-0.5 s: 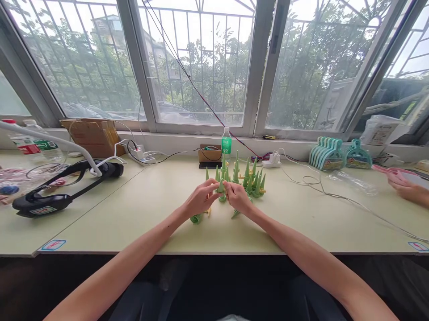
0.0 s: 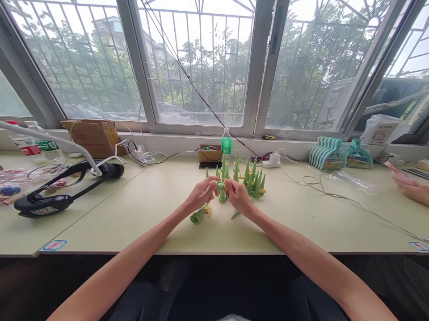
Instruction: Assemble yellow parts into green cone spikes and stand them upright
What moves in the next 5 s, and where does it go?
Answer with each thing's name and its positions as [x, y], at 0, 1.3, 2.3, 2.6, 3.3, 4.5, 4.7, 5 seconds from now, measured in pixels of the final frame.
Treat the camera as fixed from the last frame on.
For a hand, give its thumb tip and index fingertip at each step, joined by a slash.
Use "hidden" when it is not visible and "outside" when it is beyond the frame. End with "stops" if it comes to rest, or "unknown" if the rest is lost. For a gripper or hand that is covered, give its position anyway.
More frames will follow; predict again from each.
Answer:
green cone spike: [221, 187] [222, 195] [222, 196] [222, 196] [221, 198] [221, 198] [219, 204] [219, 209]
left hand: [217, 183]/[222, 183] [223, 195]/[218, 191] [223, 196]/[219, 194] [224, 195]/[220, 193] [223, 192]/[221, 191] [222, 188]/[216, 192] [224, 194]/[214, 198] [224, 198]/[215, 202]

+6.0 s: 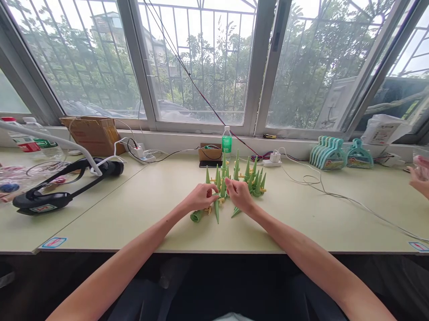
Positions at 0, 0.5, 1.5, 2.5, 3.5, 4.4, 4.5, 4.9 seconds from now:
small yellow valve part: hidden [209, 196] [210, 195] [211, 195] [217, 190] stops
left hand: [218, 196]/[218, 196] [211, 185]/[211, 188] [210, 194]/[209, 199] [210, 193]/[208, 198] [221, 185]/[216, 189] stops
right hand: [226, 179]/[231, 195] [226, 179]/[232, 195] [225, 180]/[230, 196] [224, 181]/[230, 196] [217, 193]/[224, 200] [217, 190]/[219, 195] stops

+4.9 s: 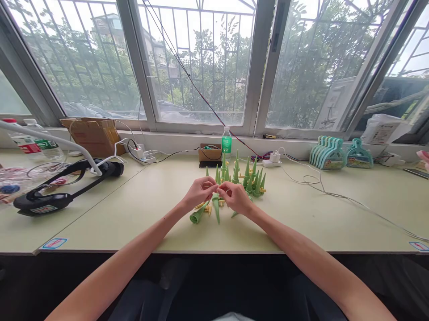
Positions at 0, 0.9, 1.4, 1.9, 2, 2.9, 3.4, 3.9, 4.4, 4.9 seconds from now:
green cone spike: [216, 207] [216, 207] [216, 208] [216, 208] [216, 208] [216, 207] [216, 207] [213, 200] stops
left hand: [221, 186]/[216, 189] [219, 184]/[215, 188] [221, 196]/[219, 198] [219, 196]/[217, 200] [219, 195]/[216, 200] [220, 195]/[218, 199] [220, 195]/[219, 197] [217, 188]/[214, 190] stops

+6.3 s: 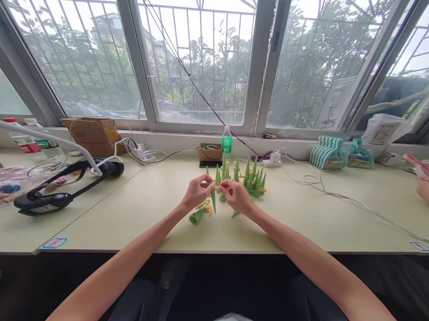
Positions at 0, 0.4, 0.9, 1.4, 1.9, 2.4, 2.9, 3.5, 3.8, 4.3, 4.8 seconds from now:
right hand: [221, 188]/[220, 191] [220, 188]/[220, 192] [221, 188]/[221, 193] [220, 186]/[223, 194] [221, 188]/[221, 191] [220, 188]/[221, 192] [220, 186]/[227, 196] [219, 189]/[226, 197] [219, 188]/[228, 199] [218, 189]/[221, 192] [219, 187]/[226, 199]

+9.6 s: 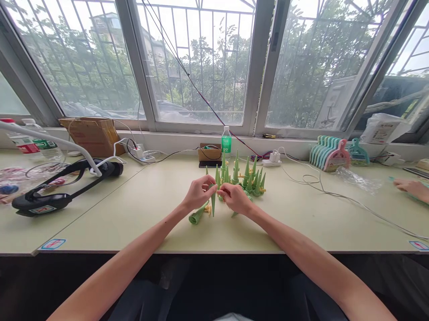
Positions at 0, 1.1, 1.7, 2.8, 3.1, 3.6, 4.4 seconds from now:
left hand: [218, 186]/[216, 187] [218, 186]/[215, 184] [220, 194]/[219, 185] stops

